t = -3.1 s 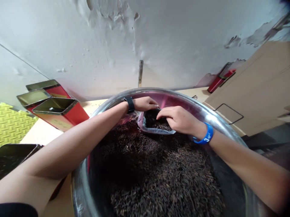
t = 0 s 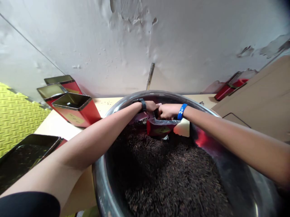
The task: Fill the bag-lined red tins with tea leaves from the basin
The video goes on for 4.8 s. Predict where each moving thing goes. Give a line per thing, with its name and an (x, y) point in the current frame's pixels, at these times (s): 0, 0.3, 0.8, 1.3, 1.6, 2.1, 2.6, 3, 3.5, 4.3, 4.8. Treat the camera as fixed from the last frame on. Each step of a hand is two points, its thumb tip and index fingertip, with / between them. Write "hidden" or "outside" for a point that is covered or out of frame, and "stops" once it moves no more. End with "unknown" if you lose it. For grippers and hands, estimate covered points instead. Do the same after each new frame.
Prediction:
clear plastic liner bag: (162, 120) (162, 120) (162, 120) (162, 120) (162, 120) (162, 120) (162, 120) (167, 116) (175, 108) (183, 106) (195, 106)
handful of dark tea leaves: hidden hidden (180, 180) (173, 172) (173, 126) (166, 114) hidden hidden hidden hidden hidden
left hand: (162, 106)/(154, 112) (163, 105)/(154, 113) (163, 106)/(154, 114) (163, 106)/(153, 114) (162, 104)/(153, 115) (160, 102)/(153, 112) (162, 105)/(154, 115) (163, 106)/(150, 110) (162, 96)/(162, 96) (160, 113)/(153, 114) (162, 104)/(153, 107)
right hand: (158, 121)/(160, 121) (161, 120)/(163, 120) (182, 205)/(169, 167) (171, 183)/(169, 173) (170, 134)/(168, 130) (164, 108)/(166, 105) (162, 117)/(165, 114) (172, 108)/(174, 113) (181, 101)/(185, 102) (188, 105)/(187, 113) (191, 107)/(200, 113)

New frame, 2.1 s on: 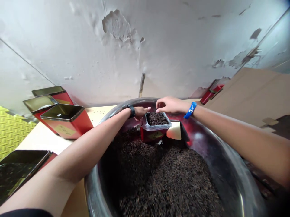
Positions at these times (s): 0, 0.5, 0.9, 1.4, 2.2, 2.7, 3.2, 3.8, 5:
clear plastic liner bag: (156, 121) (156, 121) (157, 121) (162, 113) (169, 111) (176, 111) (171, 113) (171, 116) (177, 124)
left hand: (151, 108)/(145, 118) (154, 110)/(147, 120) (154, 112)/(143, 116) (152, 103)/(153, 103) (151, 118)/(145, 120) (153, 110)/(144, 113) (153, 120)/(156, 116) (163, 110)/(161, 107) (163, 119)/(161, 119)
right hand: (155, 114)/(156, 111) (154, 122)/(157, 119) (162, 113)/(165, 117) (169, 107)/(173, 107) (176, 109)/(176, 117) (178, 112)/(185, 116) (167, 120)/(164, 108) (163, 116)/(161, 116) (175, 126)/(178, 127)

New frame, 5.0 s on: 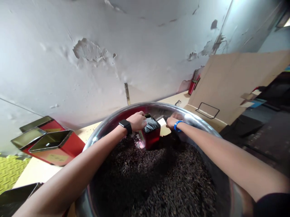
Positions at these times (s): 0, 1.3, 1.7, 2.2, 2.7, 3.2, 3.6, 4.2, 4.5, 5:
red tea tin: (151, 134) (148, 135) (150, 139) (149, 137) (151, 138) (201, 87) (206, 108) hidden hidden hidden
black tin lid with gold underside: (164, 127) (146, 124) (147, 127) (144, 125) (149, 125) (216, 56) (207, 94) hidden hidden hidden
red tea tin: (23, 200) (23, 200) (23, 200) (23, 200) (23, 200) (23, 200) (23, 200) (23, 200) (23, 200) outside
black tin lid with gold underside: (16, 197) (16, 197) (16, 197) (16, 197) (16, 197) (16, 197) (16, 197) (16, 197) (16, 197) outside
left hand: (147, 121)/(147, 122) (141, 115)/(143, 118) (140, 115)/(142, 119) (144, 115)/(142, 117) (148, 113)/(146, 113) (206, 62)/(208, 57) unknown
right hand: (163, 124)/(166, 124) (147, 125)/(142, 119) (143, 130)/(141, 119) (144, 138)/(148, 118) (147, 135)/(149, 118) (205, 74)/(212, 57) (202, 99)/(206, 93) (168, 102)/(166, 98) (75, 168)/(71, 167) outside

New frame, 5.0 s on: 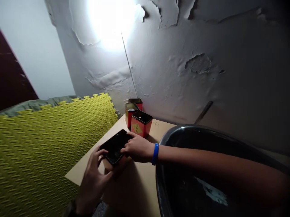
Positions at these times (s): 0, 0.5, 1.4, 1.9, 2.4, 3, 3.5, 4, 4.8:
red tea tin: (118, 158) (217, 162) (246, 179) (239, 180) (239, 178) (244, 180) (252, 181) (252, 183) (245, 181)
black tin lid with gold underside: (116, 146) (216, 141) (249, 166) (246, 168) (243, 166) (246, 166) (250, 168) outside outside
right hand: (127, 154)/(126, 155) (250, 174)/(219, 166) (244, 178)/(237, 174) (253, 173)/(245, 165) (254, 172)/(243, 164) (253, 173)/(244, 165) (262, 176)/(256, 170) outside (265, 167)/(253, 161)

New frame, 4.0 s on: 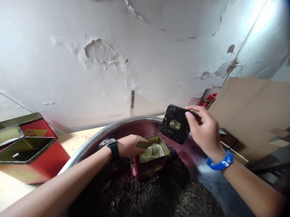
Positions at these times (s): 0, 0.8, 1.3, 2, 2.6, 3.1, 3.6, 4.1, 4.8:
red tea tin: (151, 163) (148, 164) (154, 169) (154, 169) (154, 169) (154, 169) (154, 172) (153, 161) (153, 163)
black tin lid with gold underside: (176, 124) (180, 167) stops
clear plastic liner bag: (152, 153) (153, 153) (155, 149) (158, 148) (157, 153) (152, 152) (155, 153) (154, 139) (154, 143)
left hand: (146, 150)/(149, 143) (146, 151)/(146, 152) (148, 140)/(145, 144) (135, 139)/(141, 136) (143, 141)/(144, 145) (141, 144)/(140, 144) (141, 177)/(147, 148) (140, 148)/(144, 137) (144, 159)/(142, 146)
right hand: (187, 116)/(184, 111) (156, 141)/(152, 138) (163, 137)/(162, 139) (168, 141)/(163, 141) (172, 144)/(170, 146) (165, 147)/(160, 145) (168, 165)/(158, 140) (162, 145)/(167, 141) (171, 159)/(171, 158)

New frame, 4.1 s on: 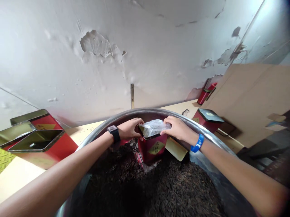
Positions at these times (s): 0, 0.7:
left hand: (141, 136)/(144, 127) (145, 145)/(142, 134)
right hand: (161, 133)/(166, 129) (169, 145)/(170, 143)

